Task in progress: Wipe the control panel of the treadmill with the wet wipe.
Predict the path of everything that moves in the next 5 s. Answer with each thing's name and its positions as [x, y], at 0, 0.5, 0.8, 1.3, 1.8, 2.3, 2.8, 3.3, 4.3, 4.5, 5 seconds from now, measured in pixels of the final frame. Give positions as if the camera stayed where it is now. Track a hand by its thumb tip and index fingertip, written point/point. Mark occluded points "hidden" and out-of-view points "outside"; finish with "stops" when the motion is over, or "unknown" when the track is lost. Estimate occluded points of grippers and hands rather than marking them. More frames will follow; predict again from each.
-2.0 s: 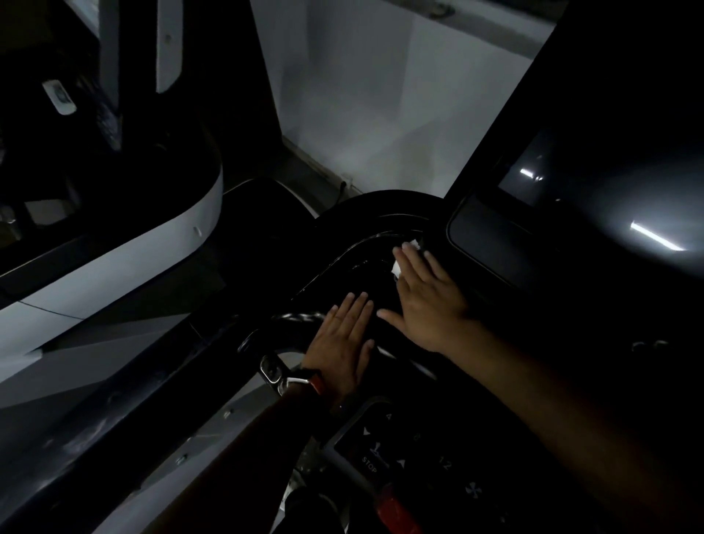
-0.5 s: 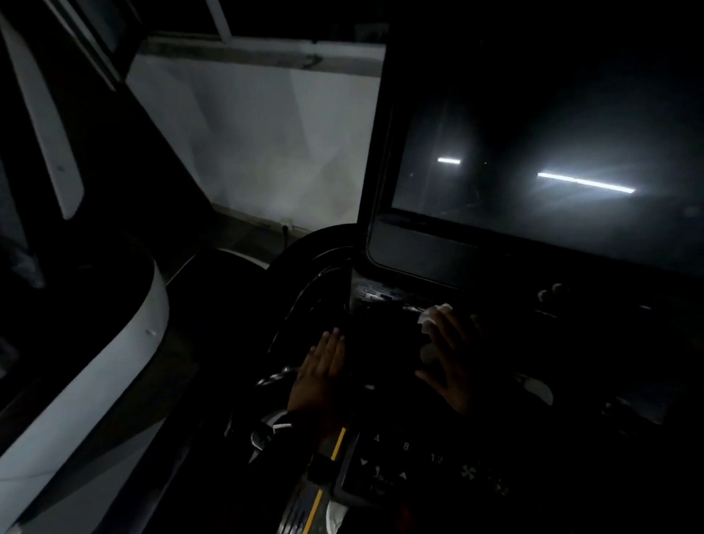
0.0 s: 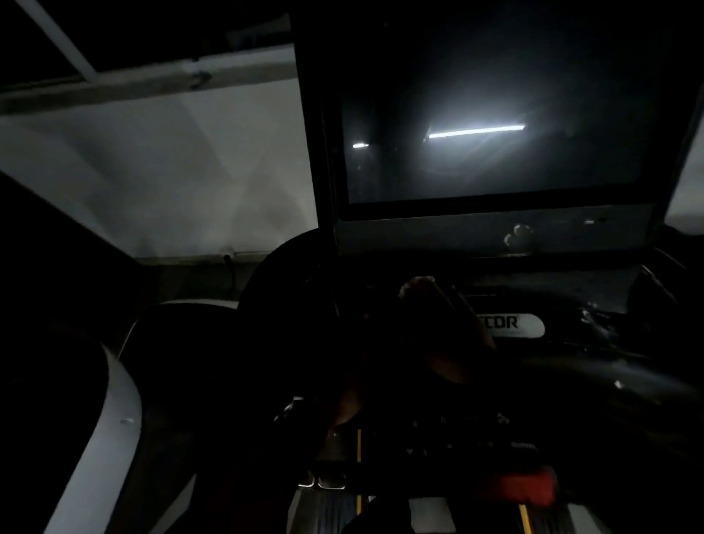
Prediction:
white wet wipe: [433, 288] [447, 285] [492, 282] [485, 288] [497, 287] [504, 279] [451, 321] [426, 344] [489, 343] [480, 342] [497, 358]

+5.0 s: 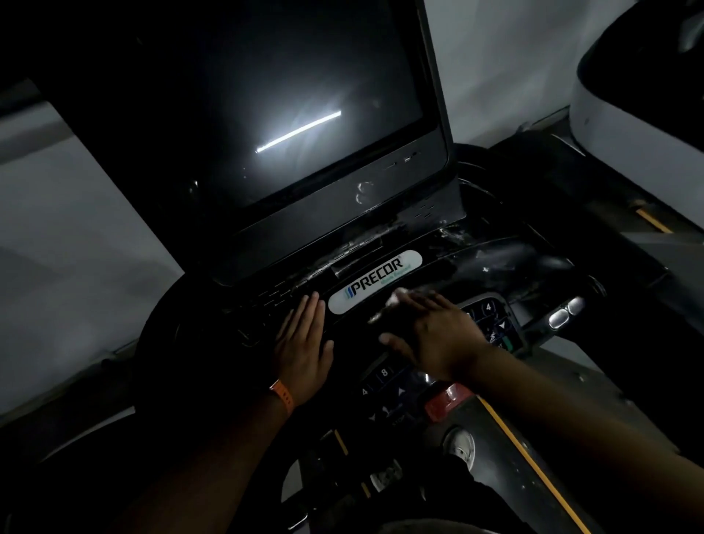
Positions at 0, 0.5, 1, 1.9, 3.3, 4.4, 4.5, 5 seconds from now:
white wet wipe: [397, 297] [419, 256] [452, 224] [443, 240] [489, 235] [493, 256] [476, 262] [507, 256]
left hand: [329, 338]/[320, 303] [362, 318]/[353, 281] [391, 297]/[384, 262] [391, 297]/[383, 265] [415, 287]/[408, 251] [417, 284]/[410, 249] [417, 283]/[410, 249] [442, 268]/[432, 236]
right hand: [383, 335]/[389, 296] [406, 286]/[416, 250] [433, 242]/[449, 219] [448, 265]/[435, 237] [473, 252]/[484, 234] [476, 274]/[481, 258] [471, 282]/[467, 265] [492, 274]/[498, 254]

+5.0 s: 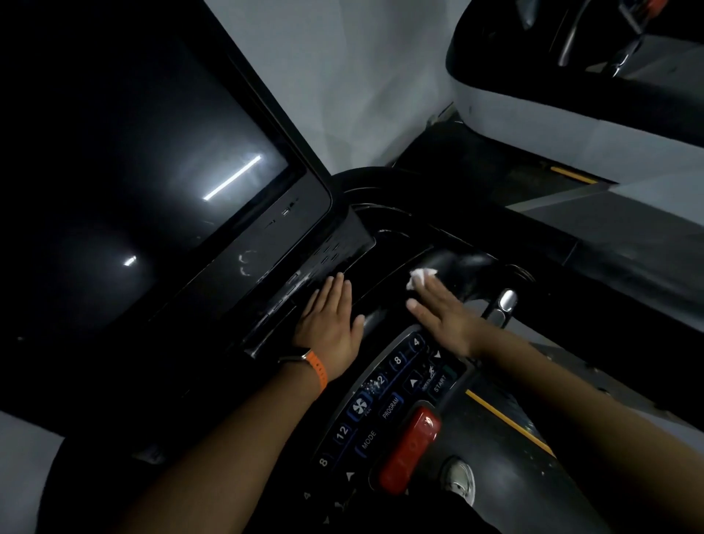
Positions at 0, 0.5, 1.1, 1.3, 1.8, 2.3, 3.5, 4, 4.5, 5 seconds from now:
white wet wipe: [421, 277] [440, 250] [434, 286] [463, 261] [468, 247] [472, 264] [396, 292] [436, 256] [431, 255] [378, 280]
right hand: [409, 305]/[416, 275] [422, 272]/[433, 245] [396, 289]/[420, 281] [420, 257]/[450, 257] [440, 260]/[465, 244] [430, 254]/[465, 259] [379, 322]/[388, 294] [407, 284]/[432, 255] [409, 280]/[426, 253] [381, 314]/[374, 278]

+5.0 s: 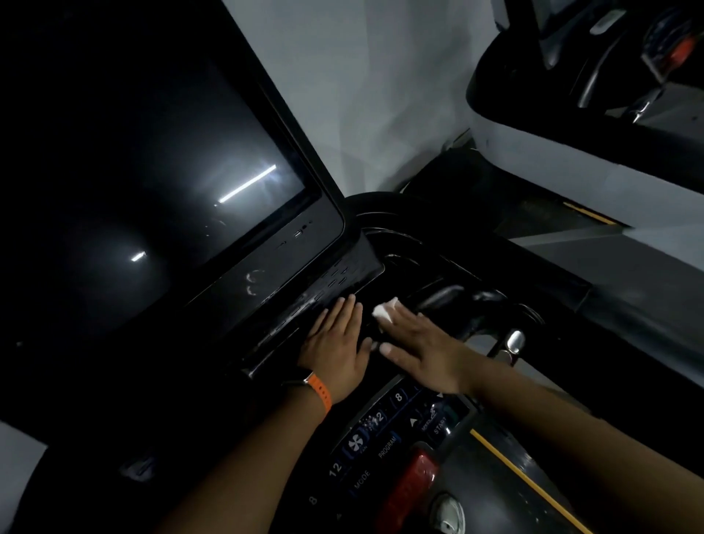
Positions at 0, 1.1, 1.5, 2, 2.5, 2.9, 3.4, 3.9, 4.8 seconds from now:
white wet wipe: [386, 310] [322, 305] [309, 304] [345, 271] [367, 259] [357, 268] [343, 278] [318, 291] [331, 220]
left hand: [367, 337]/[356, 301] [321, 357]/[297, 326] stops
right hand: [386, 346]/[381, 306] [316, 348]/[322, 307] [311, 351]/[311, 302] [330, 312]/[341, 273] [349, 291]/[364, 255] [342, 306]/[355, 266] [338, 316]/[341, 281] [325, 330]/[317, 291] [315, 270]/[329, 224]

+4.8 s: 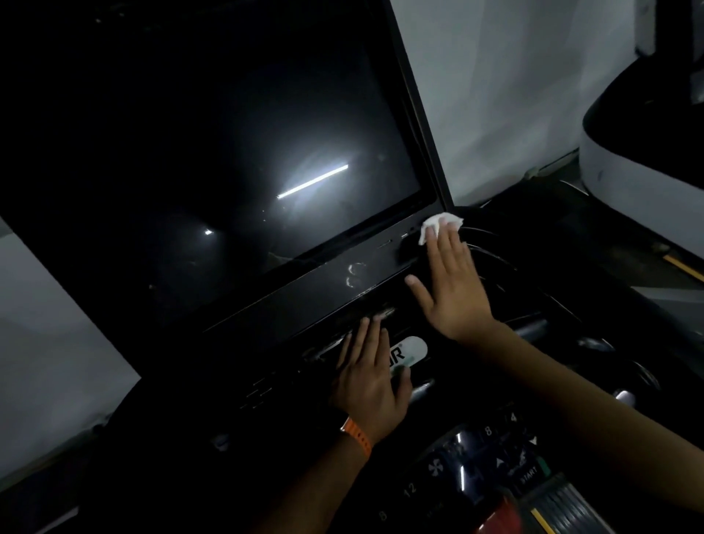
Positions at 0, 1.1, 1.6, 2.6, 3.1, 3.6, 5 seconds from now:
white wet wipe: [440, 227] [408, 258] [416, 255] [351, 266] [383, 230] [328, 267] [292, 295]
left hand: [402, 368]/[379, 330] [400, 367]/[379, 331] [400, 367]/[379, 331] [329, 362]/[300, 322] [326, 363]/[301, 321] [277, 377]/[244, 335] [263, 382]/[234, 336]
right hand: [412, 275]/[435, 230] [408, 303]/[408, 259] [400, 306]/[412, 256] [351, 315]/[347, 268] [361, 278]/[378, 232] [326, 318]/[326, 270] [285, 353]/[287, 299]

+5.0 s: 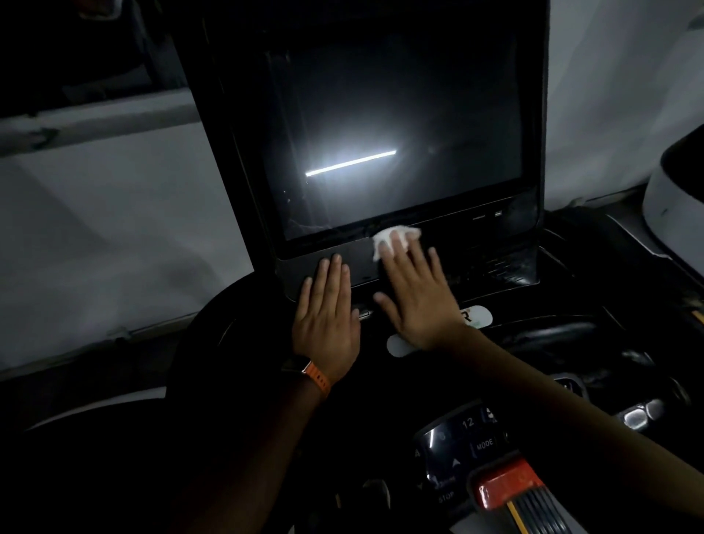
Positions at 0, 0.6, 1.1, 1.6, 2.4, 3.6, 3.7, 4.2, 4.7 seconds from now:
white wet wipe: [395, 241] [369, 243] [388, 257] [307, 266] [370, 239] [404, 230] [362, 252] [398, 260] [403, 258]
left hand: [352, 309]/[339, 264] [309, 306]/[286, 265] [290, 305]/[269, 267] [284, 303]/[263, 263] [289, 304]/[265, 264] [289, 305]/[264, 266] [290, 306]/[265, 267] [301, 307]/[283, 267] [358, 299]/[361, 256]
right hand: [378, 289]/[388, 244] [349, 292]/[361, 246] [368, 302]/[385, 260] [307, 316]/[303, 271] [345, 286]/[363, 243] [372, 275]/[396, 234] [345, 302]/[355, 255] [384, 307]/[392, 263] [381, 308]/[395, 262]

